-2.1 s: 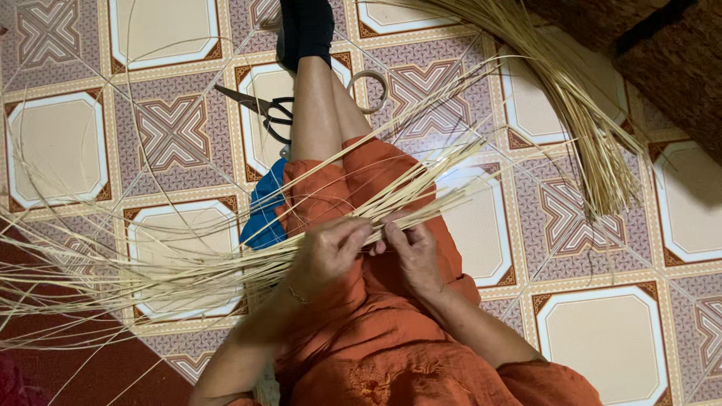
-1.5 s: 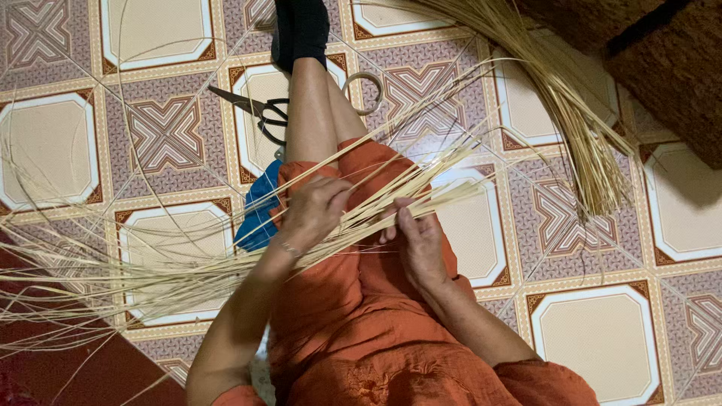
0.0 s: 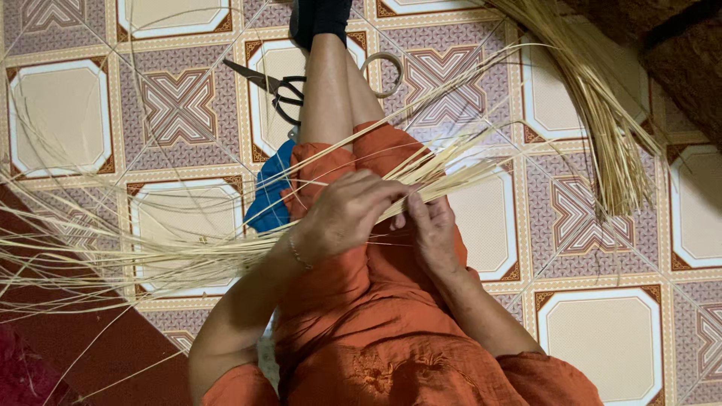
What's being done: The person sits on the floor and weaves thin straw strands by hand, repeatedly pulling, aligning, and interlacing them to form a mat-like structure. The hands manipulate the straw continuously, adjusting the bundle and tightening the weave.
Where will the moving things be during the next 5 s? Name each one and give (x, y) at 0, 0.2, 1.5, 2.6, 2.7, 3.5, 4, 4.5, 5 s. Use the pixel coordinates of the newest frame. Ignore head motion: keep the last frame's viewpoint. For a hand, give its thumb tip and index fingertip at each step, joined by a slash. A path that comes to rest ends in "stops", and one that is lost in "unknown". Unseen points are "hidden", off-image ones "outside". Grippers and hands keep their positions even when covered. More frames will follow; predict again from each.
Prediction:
left hand: (389, 200)/(404, 186) (406, 187)/(418, 170) (321, 236)/(331, 231) (344, 235)/(342, 216) (367, 236)/(359, 206) (337, 219)/(345, 212) (378, 219)/(380, 195) (352, 226)/(357, 215) (372, 236)/(362, 199)
right hand: (414, 196)/(407, 192) (411, 200)/(403, 194) (411, 188)/(393, 185) (396, 196)/(389, 193) (395, 200)/(389, 195) (400, 201)/(397, 198) (391, 208)/(384, 210) (393, 206)/(387, 206) (384, 215)/(379, 214)

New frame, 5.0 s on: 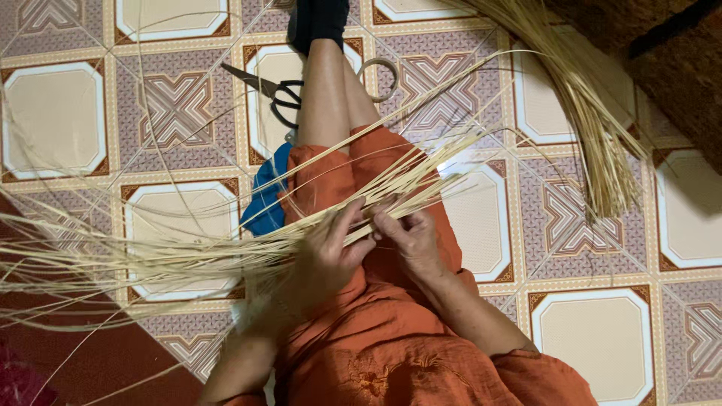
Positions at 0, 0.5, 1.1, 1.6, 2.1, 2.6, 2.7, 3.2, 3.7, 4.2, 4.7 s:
left hand: (369, 237)/(360, 201) (365, 231)/(361, 238) (351, 211)/(349, 200) (369, 190)/(361, 195) (364, 205)/(369, 200) (369, 211)/(373, 211) (370, 214)/(373, 213) (370, 215)/(375, 209) (359, 199)/(362, 196) (365, 202)/(362, 208) (362, 201)/(364, 196)
right hand: (381, 217)/(376, 216) (511, 174)/(466, 130) (470, 175)/(458, 170) (446, 186)/(449, 173) (399, 189)/(402, 180) (434, 176)/(435, 166) (433, 175)/(434, 162) (426, 178)/(428, 172) (477, 169)/(488, 151) (456, 165)/(473, 134) (432, 170)/(436, 159)

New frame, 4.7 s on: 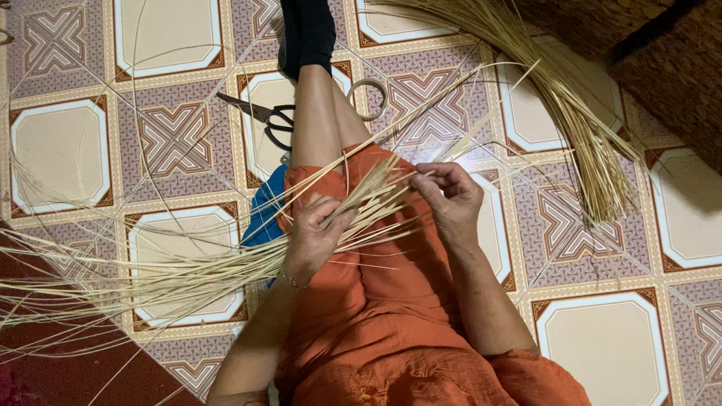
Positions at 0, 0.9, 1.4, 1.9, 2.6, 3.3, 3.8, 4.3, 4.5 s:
left hand: (353, 214)/(355, 209) (357, 206)/(359, 211) (369, 215)/(363, 218) (370, 215)/(367, 217) (366, 216)/(368, 213) (366, 217)/(365, 217) (360, 218)/(345, 230) (355, 211)/(356, 215) (355, 206)/(356, 205)
right hand: (418, 180)/(421, 169) (424, 195)/(424, 182) (428, 191)/(432, 175) (429, 191)/(427, 184) (417, 199)/(414, 189) (430, 190)/(427, 181) (461, 151)/(467, 140) (434, 162)/(433, 155) (422, 171)/(424, 168)

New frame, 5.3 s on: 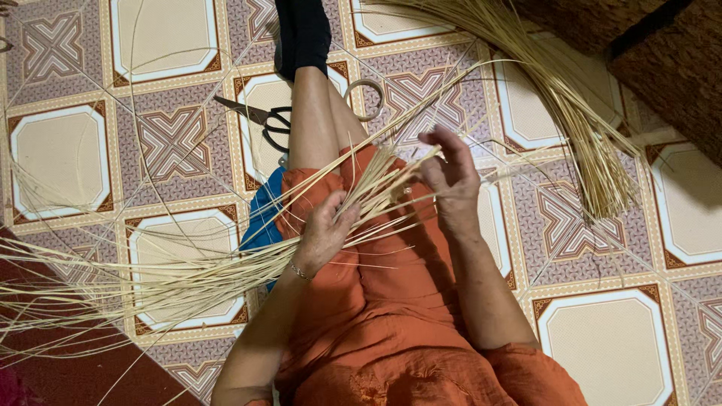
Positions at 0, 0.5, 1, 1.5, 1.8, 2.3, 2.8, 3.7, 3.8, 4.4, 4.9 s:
loose bundle of pale straw strands: (282, 255) (282, 256) (281, 255) (281, 255) (281, 255) (278, 250) (275, 250) (267, 246) (267, 246) (273, 245) (273, 245)
left hand: (358, 206)/(359, 207) (355, 201)/(355, 202) (354, 199)/(352, 196) (356, 199)/(355, 208) (367, 210)/(364, 208) (353, 197)/(358, 194) (351, 188)/(356, 184) (337, 171)/(336, 171) (343, 175)/(343, 172) (347, 186)/(343, 176) (343, 189)/(343, 183)
right hand: (427, 164)/(438, 134) (420, 170)/(417, 157) (433, 163)/(430, 145) (455, 157)/(449, 159) (459, 149)/(456, 146) (408, 177)/(409, 178) (347, 206)/(348, 211) (389, 237)/(383, 239) (391, 225)/(384, 218) (373, 201)/(365, 201) (372, 198)/(365, 193)

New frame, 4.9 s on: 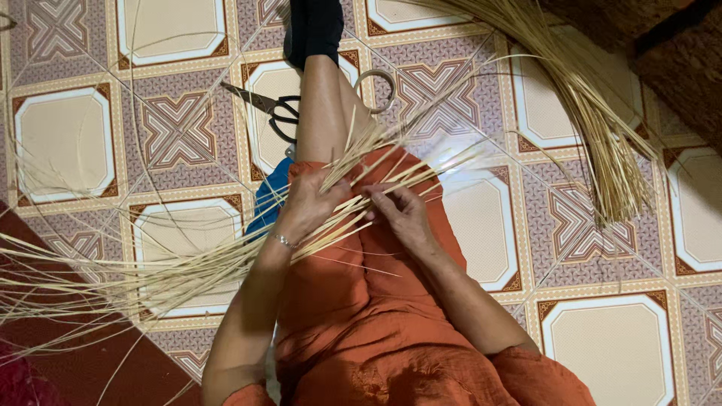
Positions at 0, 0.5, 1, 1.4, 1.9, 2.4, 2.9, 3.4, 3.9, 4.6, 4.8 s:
loose bundle of pale straw strands: (275, 240) (274, 242) (276, 245) (276, 246) (276, 235) (275, 237) (287, 246) (297, 251) (296, 253) (293, 248) (291, 244)
left hand: (347, 185)/(347, 179) (348, 195)/(350, 188) (347, 190)/(349, 185) (351, 189)/(345, 178) (364, 162)/(369, 158) (360, 167)/(367, 166) (388, 198)/(394, 182) (368, 191)/(366, 182) (362, 181)/(364, 173) (340, 170)/(341, 154) (347, 197)/(347, 179)
right hand: (376, 194)/(369, 189) (364, 190)/(359, 189) (349, 203)/(347, 181) (352, 197)/(353, 195) (318, 234)/(324, 230) (314, 237)/(323, 234) (400, 181)/(379, 167) (430, 194)/(410, 210) (431, 189)/(402, 195) (423, 174)/(401, 182) (424, 173)/(403, 184)

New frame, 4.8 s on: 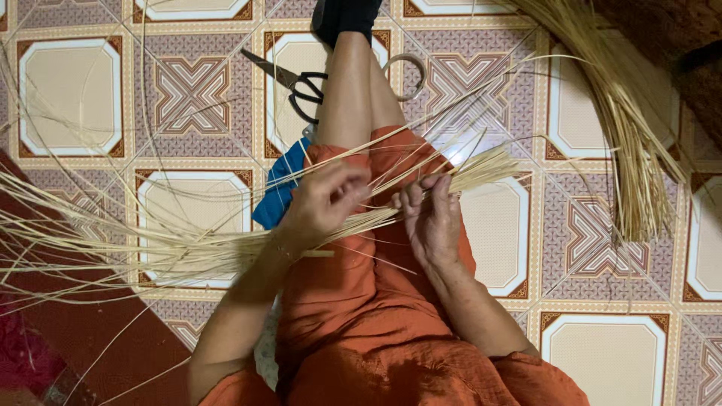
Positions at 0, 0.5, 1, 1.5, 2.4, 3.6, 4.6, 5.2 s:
loose bundle of pale straw strands: (302, 235) (295, 234) (282, 224) (279, 226) (300, 234) (296, 239) (286, 230) (302, 234)
left hand: (366, 193)/(368, 174) (378, 223)/(373, 196) (309, 246)/(303, 246) (320, 226)/(318, 213) (430, 159)/(436, 148) (303, 208)/(301, 202) (316, 246)/(313, 242) (423, 179)/(420, 174)
right hand: (450, 178)/(426, 186) (435, 175)/(413, 184) (474, 142)/(449, 151) (469, 141)/(445, 149) (434, 163)/(408, 155) (461, 174)/(435, 186) (446, 163)/(421, 171) (422, 186)/(404, 167)

